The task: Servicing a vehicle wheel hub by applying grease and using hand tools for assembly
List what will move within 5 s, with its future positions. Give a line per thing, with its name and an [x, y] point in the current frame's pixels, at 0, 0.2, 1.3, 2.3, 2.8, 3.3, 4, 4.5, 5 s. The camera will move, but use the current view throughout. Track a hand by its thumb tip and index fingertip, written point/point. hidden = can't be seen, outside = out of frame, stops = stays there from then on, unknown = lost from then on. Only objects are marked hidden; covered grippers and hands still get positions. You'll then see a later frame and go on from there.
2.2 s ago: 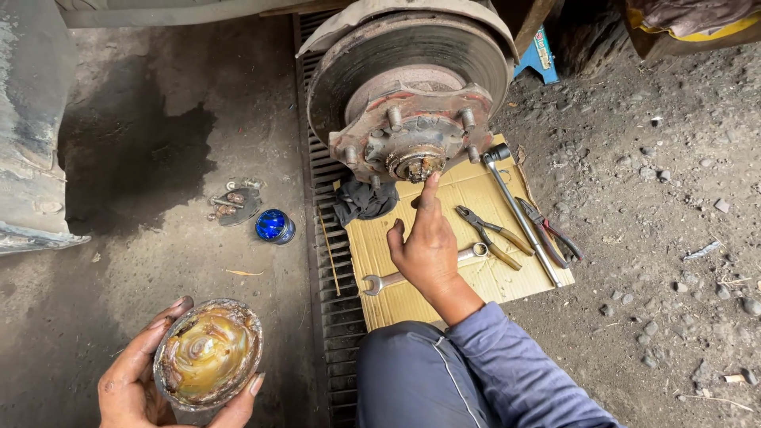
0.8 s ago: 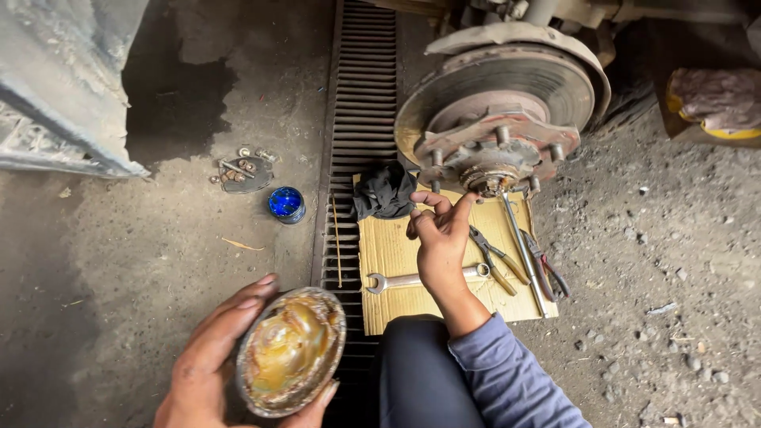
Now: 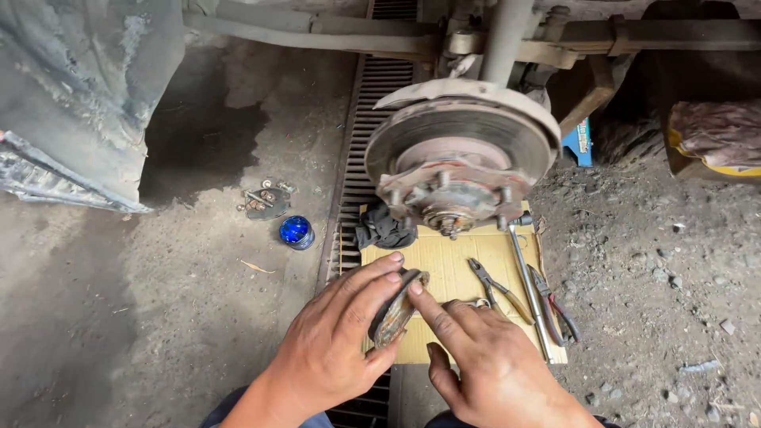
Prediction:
round metal hub grease cap: [397, 308] [434, 309] [244, 219] [208, 273] [228, 283] [241, 273] [255, 274] [238, 274] [239, 279]
left hand: [397, 324]/[395, 277] [426, 332]/[434, 275] [249, 263]/[235, 178] [216, 316]/[206, 238] [234, 327]/[226, 246] [245, 318]/[237, 234] [258, 317]/[253, 236] [244, 316]/[234, 237] [243, 321]/[236, 242]
right hand: [431, 351]/[416, 286] [465, 343]/[447, 283] [375, 244]/[427, 251] [384, 224]/[440, 231] [391, 237]/[442, 234] [383, 221]/[433, 226] [383, 236]/[427, 221] [379, 223]/[439, 216] [392, 237]/[440, 218]

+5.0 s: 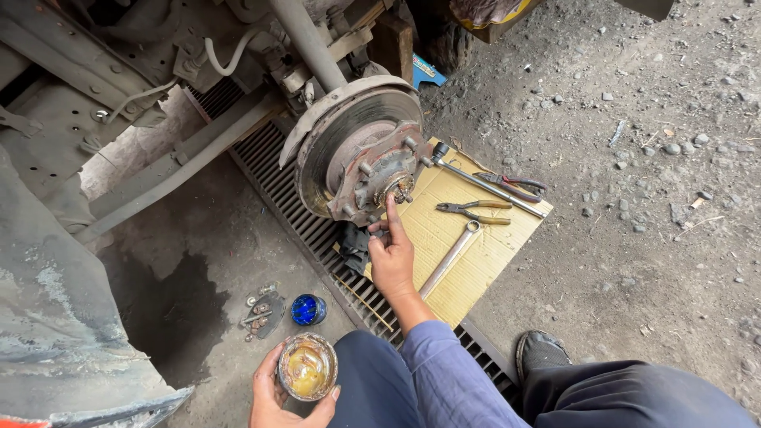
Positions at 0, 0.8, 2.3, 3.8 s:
round metal hub grease cap: [307, 367] [314, 359] [269, 317] [270, 322]
left hand: [338, 390]/[279, 346] [347, 383]/[290, 338] [295, 340]/[243, 293] [298, 342]/[245, 300]
right hand: [375, 241]/[391, 198] [380, 235]/[396, 188] [319, 337]/[263, 309] [358, 275]/[337, 245]

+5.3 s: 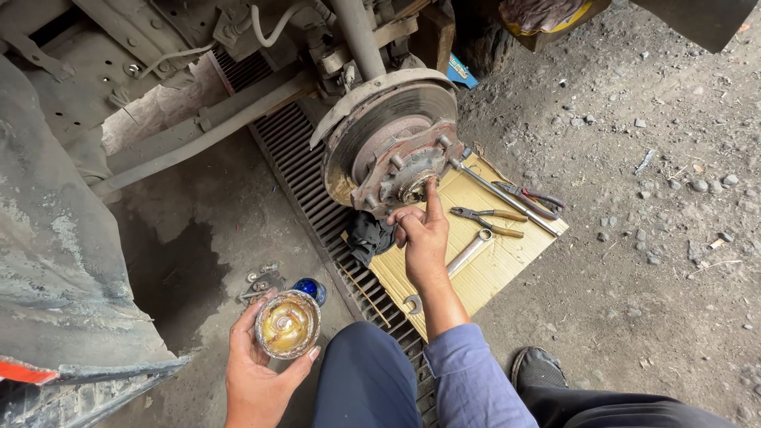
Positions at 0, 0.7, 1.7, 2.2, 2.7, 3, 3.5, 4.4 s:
round metal hub grease cap: [288, 325] [291, 326] [291, 333] [296, 334] [298, 333] [305, 329] [306, 332] [311, 335]
left hand: [316, 353]/[263, 303] [320, 354]/[268, 302] [320, 361]/[266, 310] [324, 362]/[274, 310] [326, 361]/[275, 310] [333, 357]/[282, 304] [332, 359]/[283, 306] [337, 362]/[290, 309]
right hand: [402, 215]/[431, 179] [401, 223]/[427, 186] [390, 233]/[423, 185] [418, 215]/[436, 183] [395, 218]/[428, 176] [425, 217]/[440, 186] [387, 221]/[430, 179] [394, 239]/[413, 199]

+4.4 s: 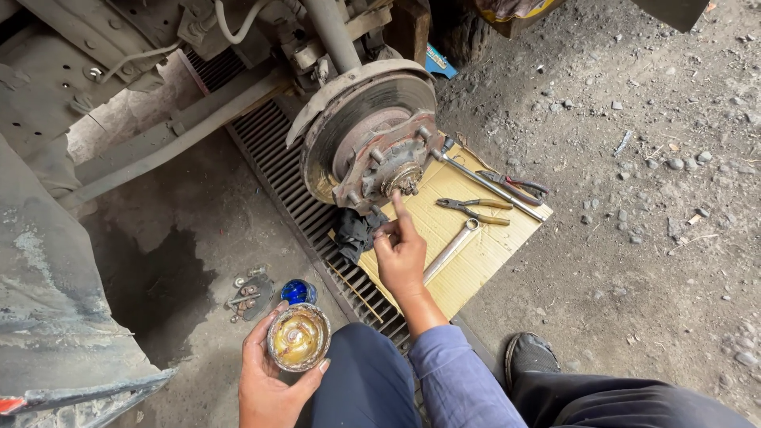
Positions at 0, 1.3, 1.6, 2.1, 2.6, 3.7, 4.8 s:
round metal hub grease cap: [298, 338] [387, 255] [416, 227] [415, 211] [405, 196] [413, 213] [397, 197]
left hand: [327, 363]/[275, 312] [413, 279]/[365, 241] [449, 249]/[404, 216] [456, 232]/[391, 185] [440, 221]/[378, 166] [448, 236]/[386, 176] [425, 222]/[364, 162]
right hand: [379, 234]/[395, 193] [437, 230]/[431, 194] [472, 219]/[453, 187] [462, 227]/[403, 218] [465, 201]/[418, 218] [460, 184]/[421, 182] [481, 210]/[446, 179]

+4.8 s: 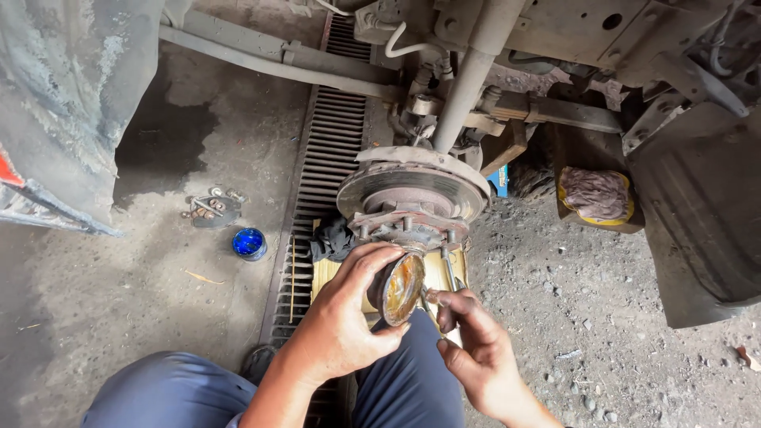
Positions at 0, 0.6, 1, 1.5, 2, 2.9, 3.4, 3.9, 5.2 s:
round metal hub grease cap: [398, 289] [291, 221] [292, 228] [288, 226] [291, 228] [322, 240] [403, 279] [404, 259] [405, 258]
left hand: [399, 321]/[399, 249] [313, 259]/[279, 185] [309, 266]/[280, 193] [308, 263]/[273, 191] [310, 264]/[276, 192] [346, 280]/[321, 229] [406, 270]/[405, 272] [401, 251]/[405, 259] [402, 249]/[406, 260]
right hand: [440, 342]/[438, 299] [386, 317]/[412, 266] [378, 304]/[417, 262] [383, 303]/[408, 258] [374, 312]/[397, 266] [386, 319]/[393, 281] [406, 303]/[442, 278] [403, 277]/[445, 266] [410, 287]/[429, 267]

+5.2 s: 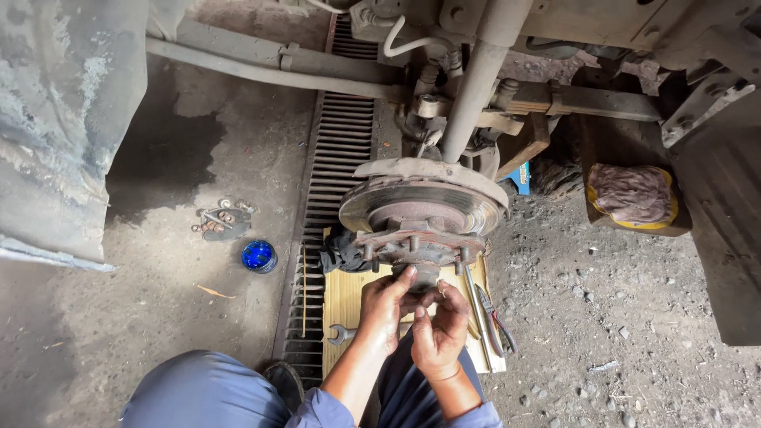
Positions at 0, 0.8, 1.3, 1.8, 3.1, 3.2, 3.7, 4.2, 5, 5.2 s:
dark grey rag: [341, 251] [341, 251] [341, 251] [341, 251] [276, 289] [280, 300] [290, 301] [314, 308] [358, 293] [337, 278]
left hand: [414, 268]/[419, 279] [367, 267]/[363, 281] unknown
right hand: [423, 310]/[444, 288] [455, 325]/[468, 296] [468, 278]/[504, 253] [435, 298]/[466, 270] [294, 334]/[283, 302] [280, 342]/[277, 316] [284, 345]/[283, 330] [350, 354]/[323, 320] [444, 331]/[462, 313] [446, 333]/[455, 337]

